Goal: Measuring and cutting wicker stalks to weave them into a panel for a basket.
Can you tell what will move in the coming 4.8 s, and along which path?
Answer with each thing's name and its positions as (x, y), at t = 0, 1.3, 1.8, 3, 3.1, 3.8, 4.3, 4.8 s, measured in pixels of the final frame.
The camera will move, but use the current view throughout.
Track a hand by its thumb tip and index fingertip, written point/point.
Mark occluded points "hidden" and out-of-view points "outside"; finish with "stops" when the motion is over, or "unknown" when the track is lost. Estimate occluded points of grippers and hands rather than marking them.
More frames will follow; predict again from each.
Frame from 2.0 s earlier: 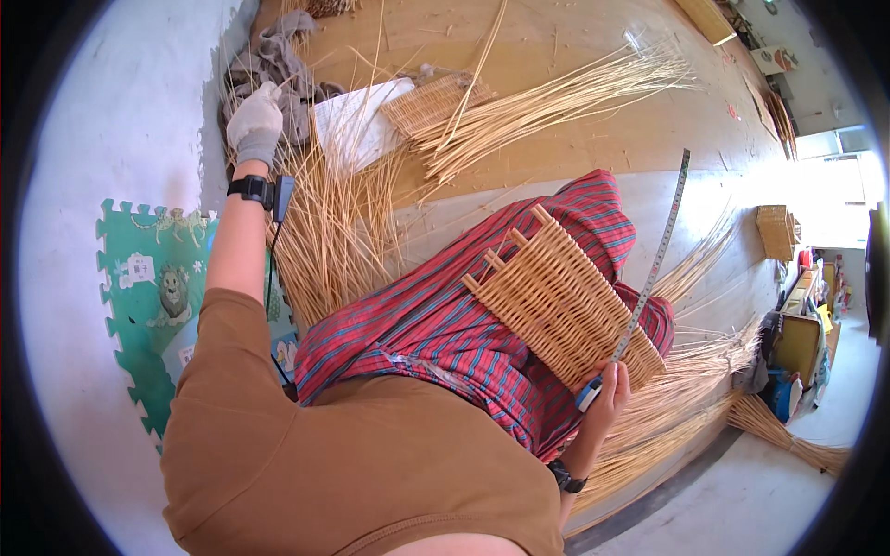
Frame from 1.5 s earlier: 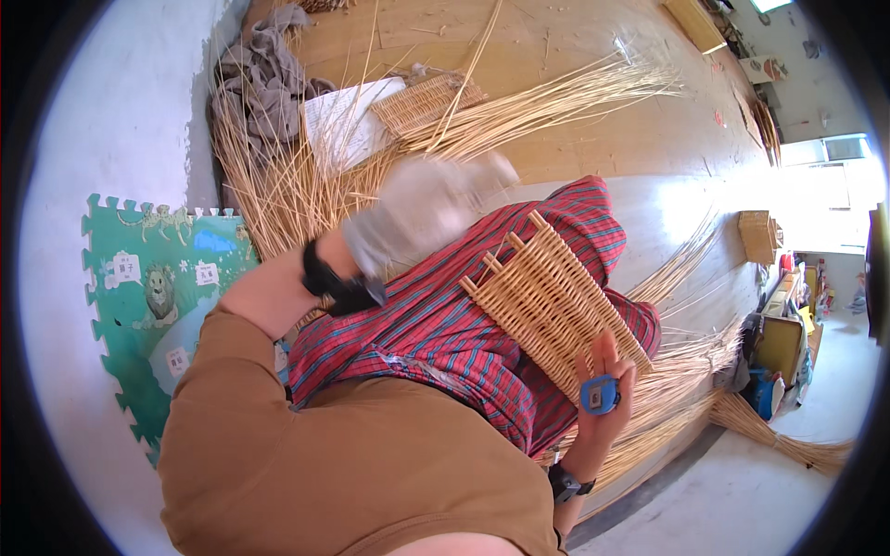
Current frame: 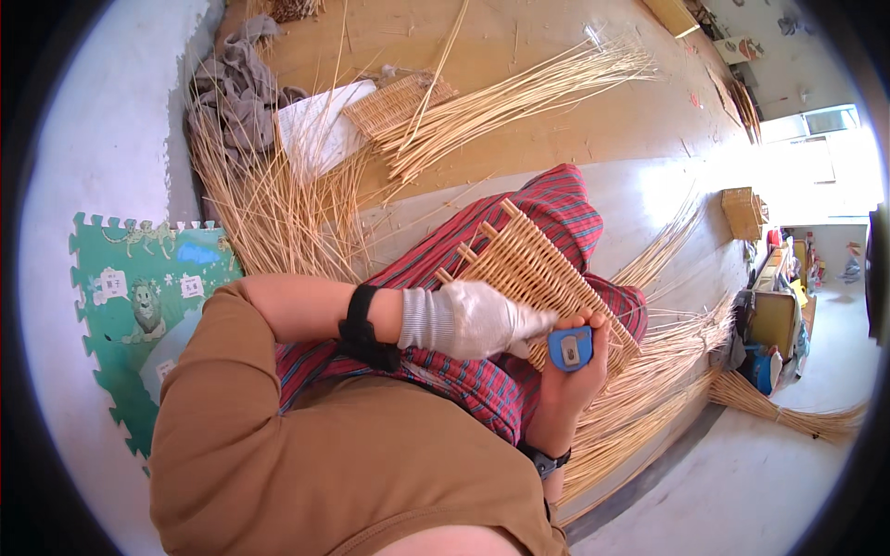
woven wicker panel: (540, 282) (531, 335) (541, 385) (535, 338) (532, 334) (563, 326) stops
woven wicker panel: (399, 104) (399, 104) (404, 110) (352, 144) (369, 147) (466, 169) (473, 176) (476, 168)
blue tape measure: (570, 347) (598, 422) hidden (585, 432) (584, 431) (594, 426) (588, 434) (590, 426)
left hand: (516, 352)/(559, 320) (373, 195)/(378, 188) (364, 127)/(359, 142) (315, 169)/(326, 177) (343, 171)/(347, 176) (471, 228)/(493, 225) (482, 258)/(496, 246) (480, 252)/(499, 244)
right hand: (612, 325)/(597, 323) (611, 393)/(607, 392) (621, 409)/(611, 408) (613, 411)/(600, 417) (610, 410)/(596, 417) (624, 415)/(610, 415) (616, 423)/(604, 421) (619, 414)/(606, 411)

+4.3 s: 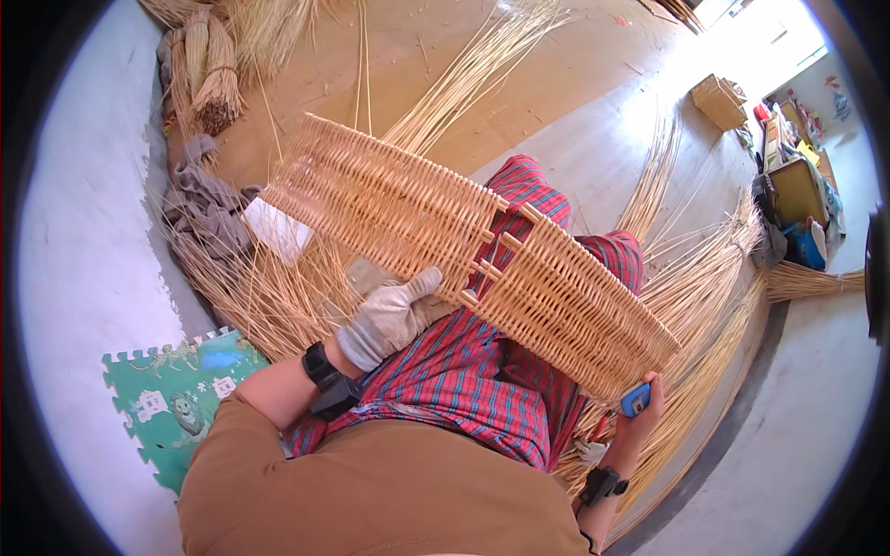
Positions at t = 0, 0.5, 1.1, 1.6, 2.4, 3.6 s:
woven wicker panel: (574, 306) (567, 305) (567, 301) (566, 299) (561, 296) (562, 290)
woven wicker panel: (385, 203) (380, 195) (374, 194) (368, 187) (361, 193) (361, 182)
blue tape measure: (636, 400) (635, 391) (636, 384) (634, 382) (631, 373) (633, 370)
left hand: (433, 272)/(449, 255) (425, 268)/(448, 252) (418, 264)/(438, 250) (420, 264)/(439, 249) (411, 262)/(427, 251) (418, 260)/(432, 244)
right hand: (662, 377)/(648, 380) (661, 367)/(646, 370) (663, 359)/(647, 363) (658, 358)/(644, 361) (654, 345)/(639, 351) (655, 347)/(640, 352)

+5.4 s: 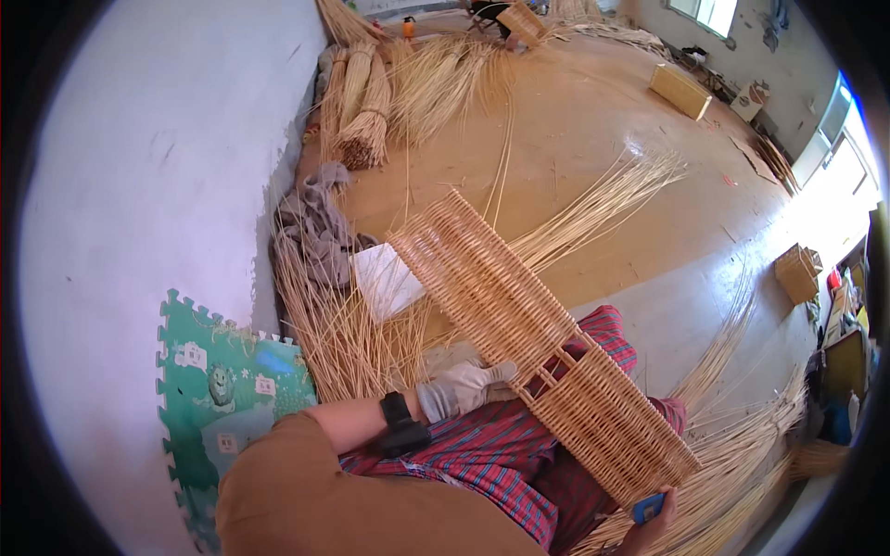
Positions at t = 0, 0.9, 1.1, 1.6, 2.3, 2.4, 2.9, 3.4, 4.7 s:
woven wicker panel: (612, 425) (608, 418) (604, 418) (602, 421) (595, 420) (593, 422) (577, 412) (579, 410) (565, 393)
woven wicker panel: (480, 285) (459, 277) stops
blue tape measure: (648, 509) (630, 513) (627, 512) (638, 533) (683, 476) (687, 484) (669, 496) (667, 495) (629, 508)
left hand: (509, 369)/(523, 359) (452, 346)/(454, 342) (521, 348)/(533, 340) (548, 364)/(556, 345) (549, 385)/(559, 327) (547, 382)/(561, 330) (547, 376)/(560, 322) (547, 376)/(563, 322) (631, 458)/(646, 452)
right hand: (670, 491)/(661, 487) (658, 499)/(645, 498) (659, 498)/(646, 497) (662, 511)/(651, 515) (682, 466)/(684, 472) (681, 470)/(683, 480) (667, 484)/(671, 491) (668, 482)/(669, 489) (640, 483)/(620, 497)

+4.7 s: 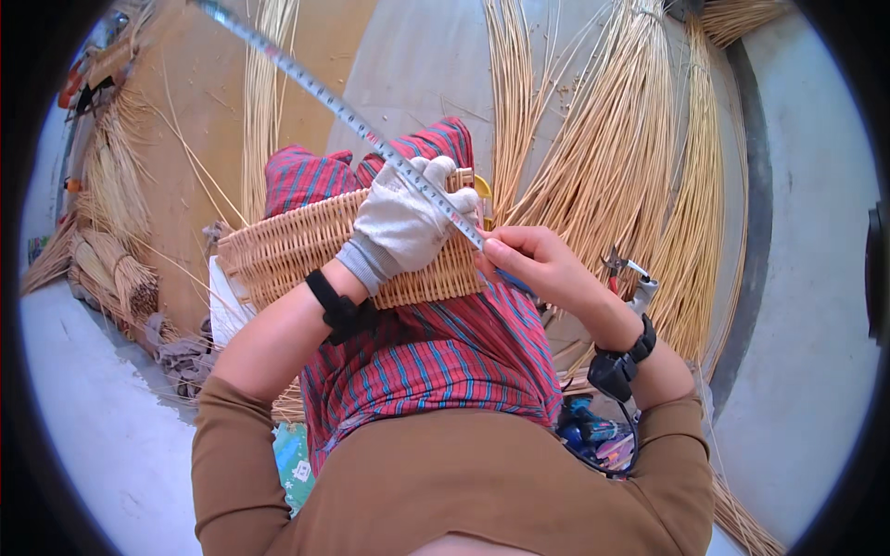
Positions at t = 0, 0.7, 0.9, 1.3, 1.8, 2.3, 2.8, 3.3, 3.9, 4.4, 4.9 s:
woven wicker panel: (341, 250) (362, 245) (361, 251) (361, 251) (362, 243) (370, 240) (366, 249) (374, 247) (373, 255) (362, 258) (363, 251)
blue tape measure: (515, 279) (556, 306) (549, 302) (536, 296) (553, 268) (535, 279) (554, 284) (537, 287) (538, 279) (533, 229) (591, 233)
left hand: (460, 223)/(468, 199) (388, 333)/(403, 323) (336, 347)/(348, 344) (234, 333)/(239, 319) (281, 316)/(256, 291) (304, 317)/(255, 280) (289, 325)/(260, 303) (279, 324)/(261, 303) (286, 330)/(265, 311) (265, 305)/(231, 285) (273, 308)/(230, 277)
right hand: (487, 247)/(491, 277) (558, 268)/(538, 280) (548, 260)/(530, 274) (541, 247)/(527, 266) (544, 251)/(548, 261) (521, 261)/(525, 273) (534, 274)/(550, 269) (516, 276)/(531, 269) (519, 276)/(528, 271) (512, 219)/(528, 215) (588, 220)/(583, 226)

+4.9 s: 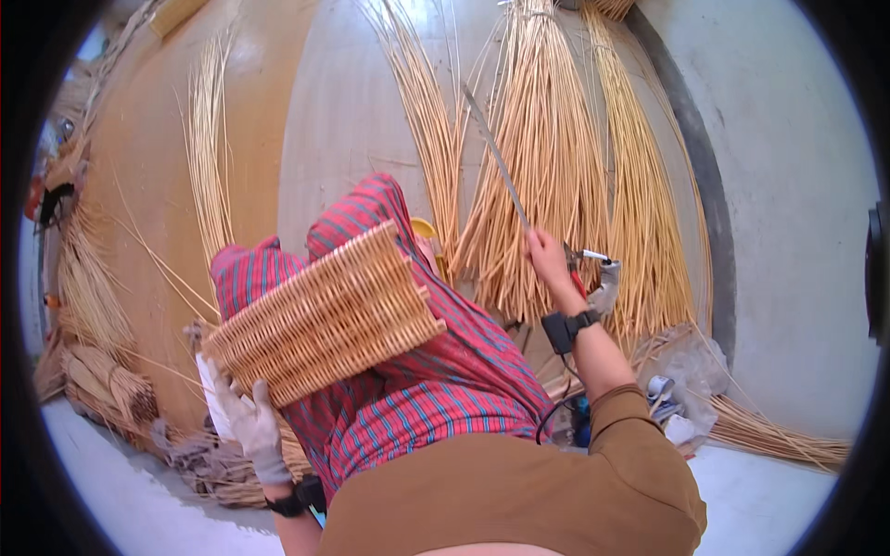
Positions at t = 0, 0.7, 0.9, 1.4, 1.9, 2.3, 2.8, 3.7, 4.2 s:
woven wicker panel: (327, 314) (318, 324) (308, 304) (195, 286) (193, 302) (204, 290) (204, 290) (240, 282) (260, 285)
blue tape measure: (534, 243) (548, 275) stops
red-handled pruning shears: (577, 268) (567, 266) (569, 265) (501, 199) (355, 302) (346, 299) (345, 282) (342, 229) (347, 222)
left hand: (260, 383)/(216, 362) (334, 368)/(350, 347) (326, 348)/(335, 312) (221, 333)/(212, 301) (204, 360)/(207, 323) (211, 353)/(220, 314) (212, 356)/(218, 317) (241, 355)/(251, 316) (260, 359)/(272, 322)
right hand: (528, 233)/(526, 240) (566, 286)/(582, 254) (567, 279)/(586, 253) (479, 223)/(477, 193) (349, 316)/(350, 272) (341, 316)/(346, 259) (340, 294)/(351, 256) (344, 282)/(355, 220) (344, 281)/(353, 241)

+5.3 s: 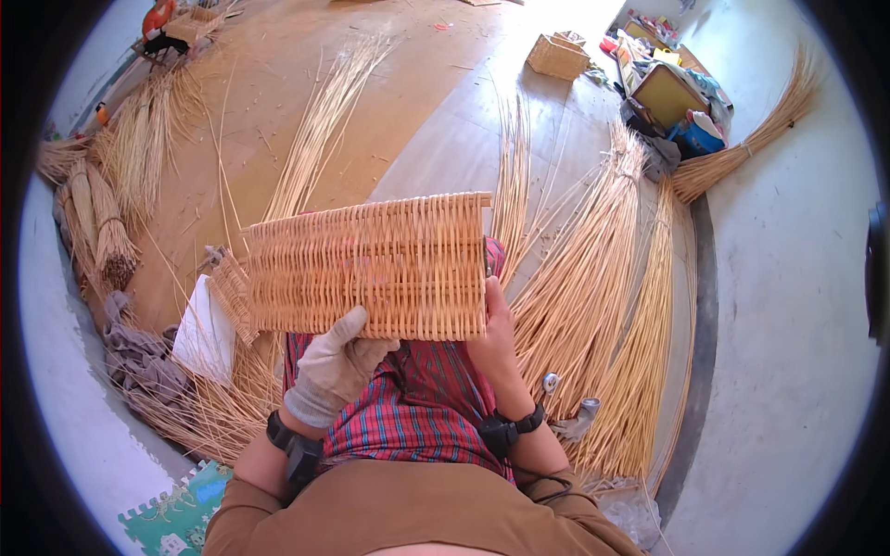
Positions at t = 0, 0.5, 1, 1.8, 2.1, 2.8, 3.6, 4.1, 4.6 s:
woven wicker panel: (369, 270) (369, 282) (389, 306) (402, 293) (400, 290) (393, 294) (354, 250) (397, 299) (398, 296)
red-handled pruning shears: (488, 261) (493, 250) (507, 278) (487, 327) (478, 324) (475, 323) (490, 320) (493, 329) (477, 339)
left hand: (351, 310)/(373, 297) (361, 325)/(378, 310) (437, 373)/(462, 389) (467, 295)/(472, 262) (461, 291)/(466, 264) (459, 290)/(460, 266) (328, 269)/(331, 217) (463, 308)/(473, 260) (459, 308)/(466, 274)
right hand: (456, 301)/(472, 286) (462, 284)/(486, 249) (491, 285)/(509, 299) (472, 336)/(485, 330) (465, 338)/(479, 325) (467, 336)/(486, 322) (470, 335)/(473, 337) (476, 341)/(484, 341) (468, 351)/(479, 333)

